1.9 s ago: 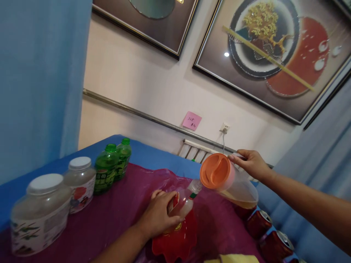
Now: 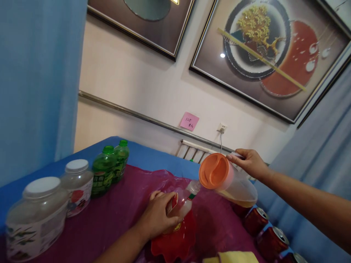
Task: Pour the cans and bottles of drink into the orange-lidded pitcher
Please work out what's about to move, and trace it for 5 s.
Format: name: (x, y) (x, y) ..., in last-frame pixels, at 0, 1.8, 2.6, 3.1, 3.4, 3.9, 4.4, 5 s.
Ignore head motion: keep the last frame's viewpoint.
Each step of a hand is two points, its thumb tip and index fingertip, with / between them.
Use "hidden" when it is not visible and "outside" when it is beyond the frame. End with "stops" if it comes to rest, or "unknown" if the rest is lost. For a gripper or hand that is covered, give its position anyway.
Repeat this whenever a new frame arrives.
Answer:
clear pitcher with orange lid: (228, 180) hidden (226, 195) stops
clear bottle with red and green label: (182, 205) (175, 202) (177, 202) (176, 204) (174, 205) (175, 208) (179, 209) (179, 208)
small white bottle cap: hidden outside outside (211, 202) (194, 176) (194, 181) (195, 185) (197, 186)
left hand: (179, 220)/(176, 206) (175, 211)/(171, 193) (178, 212)/(173, 193) (176, 213)/(174, 190) (173, 215)/(173, 191) (172, 221)/(171, 194) (176, 223)/(180, 197) (182, 225)/(179, 197)

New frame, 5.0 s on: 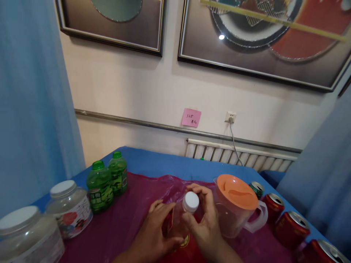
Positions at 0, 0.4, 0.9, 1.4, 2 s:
left hand: (184, 243)/(180, 208) (181, 240)/(179, 207) (181, 239)/(178, 206) (179, 236)/(176, 203) (184, 236)/(178, 204)
right hand: (186, 213)/(194, 191) (186, 210)/(194, 189) (191, 208)/(197, 186) (191, 204)/(195, 186) (190, 209)/(195, 196)

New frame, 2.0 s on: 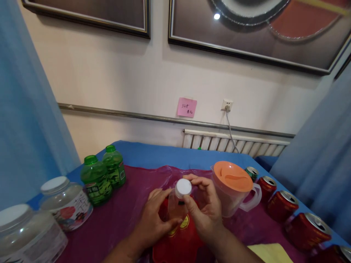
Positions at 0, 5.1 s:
clear bottle with red and green label: (177, 207) (256, 171)
small white bottle cap: (184, 187) (258, 156)
left hand: (183, 221)/(176, 192) (164, 259)/(152, 219)
right hand: (187, 196)/(191, 184) outside/(206, 244)

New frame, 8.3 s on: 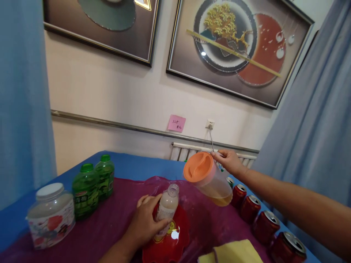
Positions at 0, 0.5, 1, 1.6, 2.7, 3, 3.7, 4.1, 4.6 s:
clear pitcher with orange lid: (208, 179) (205, 180) (202, 181) (201, 182) stops
clear bottle with white leaf-print label: (166, 210) (167, 213) (168, 213) (169, 215) (169, 217) stops
left hand: (167, 219)/(164, 196) (166, 223)/(166, 198) (168, 227)/(168, 201) (169, 227)/(168, 203) (170, 231)/(169, 205) stops
right hand: (210, 153)/(224, 161) (204, 155)/(217, 161) (200, 157)/(214, 161) stops

